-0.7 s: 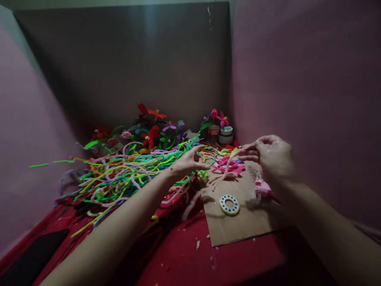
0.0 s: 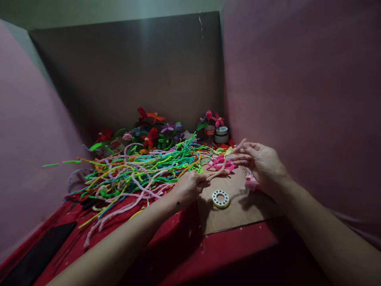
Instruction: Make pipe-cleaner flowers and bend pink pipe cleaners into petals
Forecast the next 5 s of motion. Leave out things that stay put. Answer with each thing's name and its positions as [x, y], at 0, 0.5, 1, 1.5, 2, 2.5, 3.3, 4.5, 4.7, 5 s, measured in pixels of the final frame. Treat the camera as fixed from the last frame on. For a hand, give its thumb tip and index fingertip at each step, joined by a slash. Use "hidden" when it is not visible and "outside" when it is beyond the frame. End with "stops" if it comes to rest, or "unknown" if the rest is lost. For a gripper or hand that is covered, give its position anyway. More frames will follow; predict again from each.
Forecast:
pale pink pipe cleaner: [225, 165] [193, 173] [163, 188] [164, 175] [165, 178] [168, 180] [169, 188] [180, 184] stops
scissors with yellow and red handles: [157, 216] [157, 216] [157, 216] [157, 216] [157, 216] [157, 216] [157, 216] [154, 211] [157, 209] [160, 207]
left hand: [210, 184]/[207, 191] [184, 192]/[183, 200] [156, 184]/[155, 187] [136, 168]/[142, 172] [169, 184]/[168, 190] [169, 184]/[168, 189] [164, 181]/[165, 187] [141, 226]/[144, 224] [144, 223]/[147, 222] [145, 222]/[150, 221]
right hand: [240, 148]/[242, 148] [192, 174]/[191, 177] [165, 197]/[175, 205] [168, 186]/[169, 192] [168, 191]/[172, 198] [167, 195]/[168, 201] [169, 188]/[169, 192] [179, 183]/[179, 190] [179, 184]/[177, 191] [181, 188]/[180, 195]

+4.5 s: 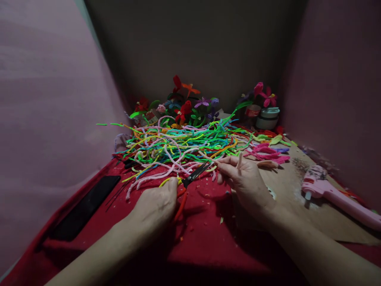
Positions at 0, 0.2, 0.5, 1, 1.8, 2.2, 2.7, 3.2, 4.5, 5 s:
pale pink pipe cleaner: [218, 164] [218, 164] [217, 166] [217, 166] [216, 180] [219, 180] [211, 180] [212, 179] [218, 167] [215, 168]
scissors with yellow and red handles: [185, 184] [187, 183] [191, 182] [190, 182] [188, 187] [188, 187] [188, 187] [188, 187] [177, 193] [182, 180]
left hand: [172, 195]/[174, 194] [175, 193]/[177, 192] [176, 192]/[179, 192] [174, 194]/[180, 194] [210, 176]/[214, 175] [216, 167]/[215, 172] [207, 162]/[204, 169] [205, 162]/[206, 161] [170, 197]/[166, 200] [163, 187]/[166, 188]
right hand: [218, 162]/[216, 171] [217, 164]/[214, 170] [218, 169]/[216, 176] [216, 167]/[216, 173] [210, 175]/[206, 179] [207, 183]/[203, 187] [209, 170]/[207, 174] [208, 173]/[211, 172] [219, 165]/[218, 165] [216, 169]/[215, 171]

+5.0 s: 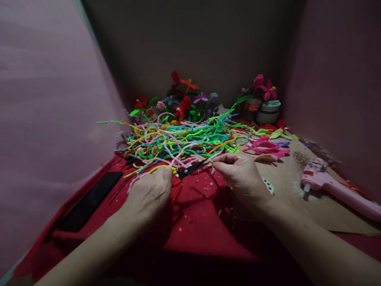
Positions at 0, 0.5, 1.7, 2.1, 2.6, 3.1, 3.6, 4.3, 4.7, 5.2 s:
pale pink pipe cleaner: [211, 161] [210, 165] [208, 167] [209, 167] [207, 167] [206, 165] [222, 158] [211, 151] [201, 153] [194, 150]
scissors with yellow and red handles: [181, 175] [181, 177] [181, 181] [180, 184] [180, 189] [182, 191] [174, 195] [180, 186] stops
left hand: [161, 181]/[165, 183] [160, 183]/[164, 185] [167, 193]/[169, 188] [164, 194]/[169, 191] [164, 200]/[170, 199] [173, 203]/[176, 204] [167, 197]/[164, 196] [218, 154]/[221, 158] [209, 151]/[211, 155] [201, 148]/[204, 150]
right hand: [213, 163]/[212, 165] [210, 164]/[211, 163] [210, 169]/[210, 151] [212, 172]/[207, 150] [212, 171]/[202, 151] [211, 172]/[203, 153] [221, 151]/[225, 141] [219, 153]/[224, 145] [209, 162]/[205, 164] [208, 167]/[204, 169]

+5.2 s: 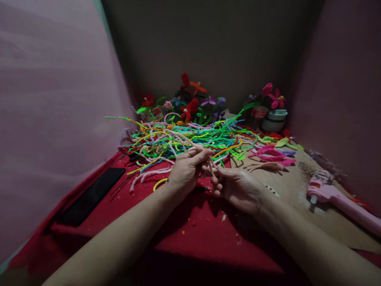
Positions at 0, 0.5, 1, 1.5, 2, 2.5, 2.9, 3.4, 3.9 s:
pale pink pipe cleaner: [203, 153] [208, 153] [208, 155] [209, 159] [211, 163] [212, 164] [213, 164] [212, 170] [213, 172]
left hand: [211, 151]/[213, 153] [213, 154]/[213, 160] [211, 154]/[208, 164] [215, 156]/[209, 167] [215, 158]/[210, 165] [216, 160]/[211, 167] [216, 159]/[212, 168] [215, 167]/[216, 170] [212, 172]/[208, 176]
right hand: [215, 170]/[211, 172] [212, 173]/[210, 172] [211, 174]/[209, 177] [209, 172]/[210, 178] [213, 171]/[209, 174] [212, 172]/[213, 179] [214, 171]/[216, 178] [216, 174]/[218, 181] [219, 178]/[216, 185]

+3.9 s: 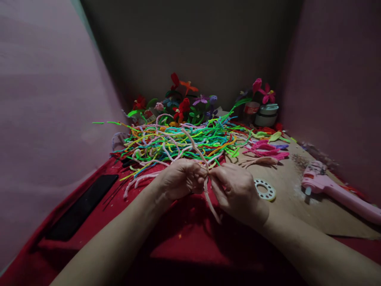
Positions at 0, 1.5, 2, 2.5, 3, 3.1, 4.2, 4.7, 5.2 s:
pale pink pipe cleaner: [207, 172] [205, 161] [207, 171] [204, 171] [203, 172] [203, 172] [207, 174] stops
left hand: [206, 172]/[202, 176] [207, 163]/[203, 169] [207, 170]/[203, 177] [204, 167]/[202, 173] [205, 166]/[205, 173] [205, 166]/[205, 172] [212, 173]/[208, 171] [216, 178]/[204, 187] [216, 182]/[208, 190]
right hand: [212, 177]/[211, 184] [206, 167]/[205, 176] [209, 168]/[202, 161] [207, 173]/[205, 179] [204, 176]/[208, 186] [204, 175]/[207, 185] [208, 167]/[208, 169] [209, 166]/[208, 168] [212, 163]/[215, 173]

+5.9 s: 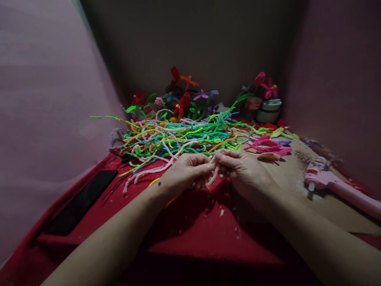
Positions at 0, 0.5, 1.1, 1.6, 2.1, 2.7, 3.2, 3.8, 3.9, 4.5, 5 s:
pale pink pipe cleaner: [214, 168] [214, 168] [214, 166] [216, 163] stops
left hand: [218, 168]/[212, 179] [215, 164]/[216, 175] [217, 165]/[213, 172] [219, 172]/[218, 178] [211, 157]/[208, 161] [216, 161]/[216, 172] [219, 167]/[214, 167] [217, 173]/[213, 170] [215, 177]/[212, 173] [216, 173]/[214, 182] [218, 166]/[215, 175]
right hand: [214, 156]/[216, 162] [214, 161]/[215, 164] [212, 163]/[214, 165] [217, 154]/[218, 158] [217, 153]/[214, 157] [217, 155]/[214, 156] [214, 157]/[214, 159] [218, 153]/[219, 156] stops

